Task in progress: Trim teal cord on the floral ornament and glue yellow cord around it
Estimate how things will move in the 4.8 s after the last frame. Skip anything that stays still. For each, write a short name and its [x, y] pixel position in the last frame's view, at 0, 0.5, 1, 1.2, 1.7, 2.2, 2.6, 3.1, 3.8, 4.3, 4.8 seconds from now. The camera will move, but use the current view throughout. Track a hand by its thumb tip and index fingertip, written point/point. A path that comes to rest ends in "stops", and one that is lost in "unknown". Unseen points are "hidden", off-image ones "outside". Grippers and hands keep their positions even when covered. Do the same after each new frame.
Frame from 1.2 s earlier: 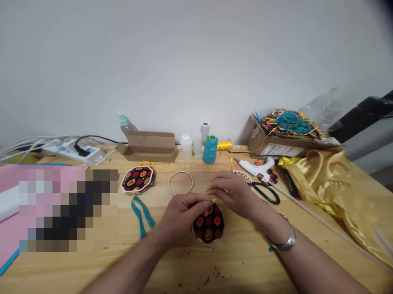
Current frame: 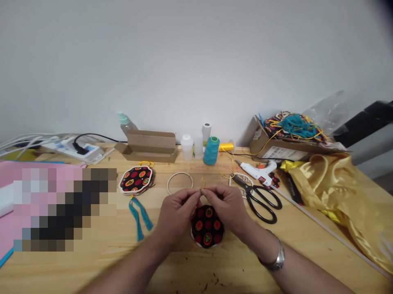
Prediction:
teal cord tassel with yellow loop: [201, 192] [199, 197] [201, 195] [202, 195] [199, 192] [196, 190] [198, 191] [209, 206] [195, 189] [198, 192] [210, 211]
left hand: [202, 194]/[205, 199] [196, 188]/[202, 201] [202, 195]/[201, 205] [202, 195]/[200, 205] [199, 193]/[200, 195] [196, 191]/[195, 200] [198, 193]/[199, 196] [207, 207]/[212, 212] [196, 190]/[195, 199] [198, 193]/[197, 202] [209, 213]/[206, 222]
right hand: [203, 191]/[199, 196] [205, 191]/[202, 200] [205, 192]/[202, 201] [205, 192]/[202, 200] [202, 195]/[196, 199] [203, 205]/[197, 206] [204, 212]/[198, 208] [210, 193]/[205, 196] [203, 204]/[198, 212] [209, 194]/[206, 199] [208, 195]/[201, 196]

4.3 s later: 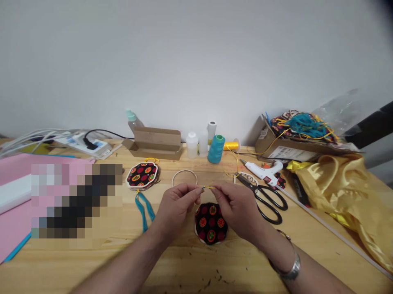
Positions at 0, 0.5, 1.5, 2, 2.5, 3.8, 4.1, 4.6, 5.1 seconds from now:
teal cord tassel with yellow loop: [203, 189] [214, 208] [203, 189] [204, 189] [204, 189] [203, 188] [202, 187] [203, 188] [204, 191]
left hand: [203, 189]/[202, 198] [214, 210]/[211, 218] [204, 189]/[202, 197] [203, 190]/[203, 196] [204, 191]/[203, 198] [202, 189]/[202, 196] [202, 187]/[201, 196] [202, 188]/[201, 197] [204, 191]/[204, 198]
right hand: [214, 191]/[211, 196] [213, 192]/[205, 193] [209, 199]/[203, 201] [207, 205]/[201, 204] [209, 208]/[202, 206] [211, 196]/[207, 201] [210, 201]/[207, 205] [212, 204]/[207, 204] [213, 207]/[205, 201]

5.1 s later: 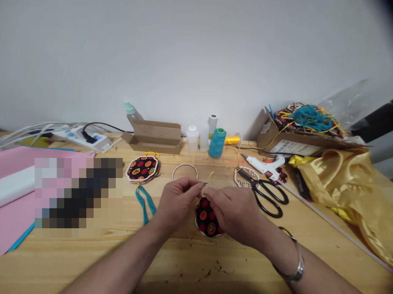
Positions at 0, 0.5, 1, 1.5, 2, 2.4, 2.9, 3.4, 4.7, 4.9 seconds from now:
teal cord tassel with yellow loop: [204, 185] [214, 194] [205, 183] [203, 184] [204, 184] [206, 183] [210, 194] [206, 184] [212, 194] [214, 195]
left hand: [204, 185]/[204, 191] [212, 196]/[215, 199] [204, 183]/[203, 194] [203, 183]/[202, 194] [204, 183]/[202, 193] [206, 184]/[205, 192] [210, 193]/[215, 196] [205, 184]/[205, 193] [211, 197]/[216, 200] [212, 197]/[213, 206]
right hand: [213, 200]/[205, 194] [219, 188]/[212, 188] [212, 186]/[207, 191] [213, 193]/[207, 196] [213, 194]/[209, 198] [213, 197]/[208, 198] [215, 195]/[211, 195] [211, 187]/[206, 194] [216, 190]/[212, 193] [213, 188]/[210, 195]

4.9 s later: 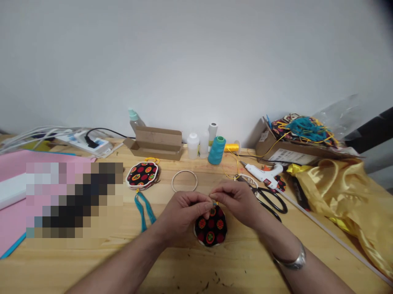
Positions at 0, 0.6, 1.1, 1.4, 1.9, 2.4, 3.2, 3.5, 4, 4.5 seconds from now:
teal cord tassel with yellow loop: [213, 203] [206, 194] [208, 192] [209, 189] [209, 192] [203, 188] [203, 189] [202, 189] [204, 191] [207, 192]
left hand: [212, 205]/[213, 215] [205, 193]/[206, 200] [207, 195]/[208, 204] [208, 194]/[210, 187] [206, 199]/[212, 197] [202, 192]/[205, 194] [201, 192]/[205, 192] [201, 192]/[203, 192] [207, 202]/[214, 209] [205, 193]/[207, 201]
right hand: [212, 195]/[210, 203] [208, 196]/[206, 193] [208, 192]/[208, 197] [210, 192]/[209, 197] [209, 191]/[209, 196] [207, 194]/[202, 195] [206, 200]/[201, 206] [208, 204]/[204, 207] [211, 205]/[208, 205] [213, 190]/[211, 197]

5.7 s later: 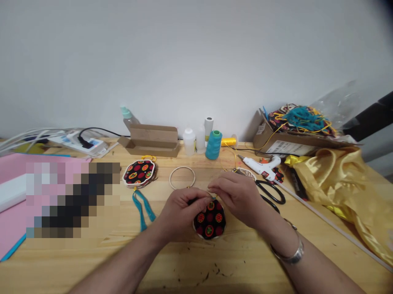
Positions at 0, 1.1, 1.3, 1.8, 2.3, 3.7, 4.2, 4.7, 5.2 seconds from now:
teal cord tassel with yellow loop: [212, 198] [200, 185] [201, 185] [211, 197] [202, 185] [207, 192] [199, 185] [200, 184] [209, 194]
left hand: [210, 200]/[215, 204] [200, 186]/[200, 192] [200, 186]/[201, 192] [210, 199]/[211, 206] [202, 186]/[201, 196] [206, 193]/[208, 201] [198, 185]/[199, 191] [200, 187]/[201, 190] [208, 195]/[211, 198]
right hand: [214, 188]/[211, 191] [208, 200]/[204, 204] [209, 199]/[206, 203] [211, 186]/[207, 190] [205, 190]/[205, 199] [212, 187]/[206, 193] [206, 199]/[204, 204] [206, 205]/[202, 204] [213, 188]/[207, 191]

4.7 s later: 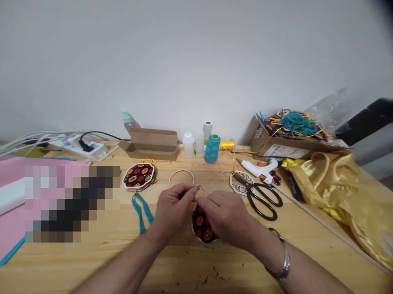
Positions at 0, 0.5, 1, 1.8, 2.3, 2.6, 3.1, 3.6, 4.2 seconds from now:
teal cord tassel with yellow loop: [199, 187] [208, 197] [199, 188] [196, 184] [195, 183] [200, 188] [203, 193] [193, 182] [190, 178]
black scissors: [255, 193] [255, 193] [255, 193] [255, 193] [255, 193] [255, 193] [255, 193] [250, 189] [267, 197]
left hand: [199, 189]/[200, 193] [207, 198]/[210, 201] [199, 188]/[200, 196] [195, 183]/[198, 187] [196, 184]/[196, 188] [200, 188]/[201, 191] [203, 192]/[202, 198] [195, 184]/[195, 189] [191, 182]/[193, 184]
right hand: [205, 207]/[201, 207] [212, 191]/[206, 194] [204, 198]/[201, 207] [206, 205]/[202, 209] [214, 185]/[208, 181] [206, 191]/[201, 183] [212, 183]/[209, 186] [261, 194]/[256, 193] [271, 206]/[269, 194]

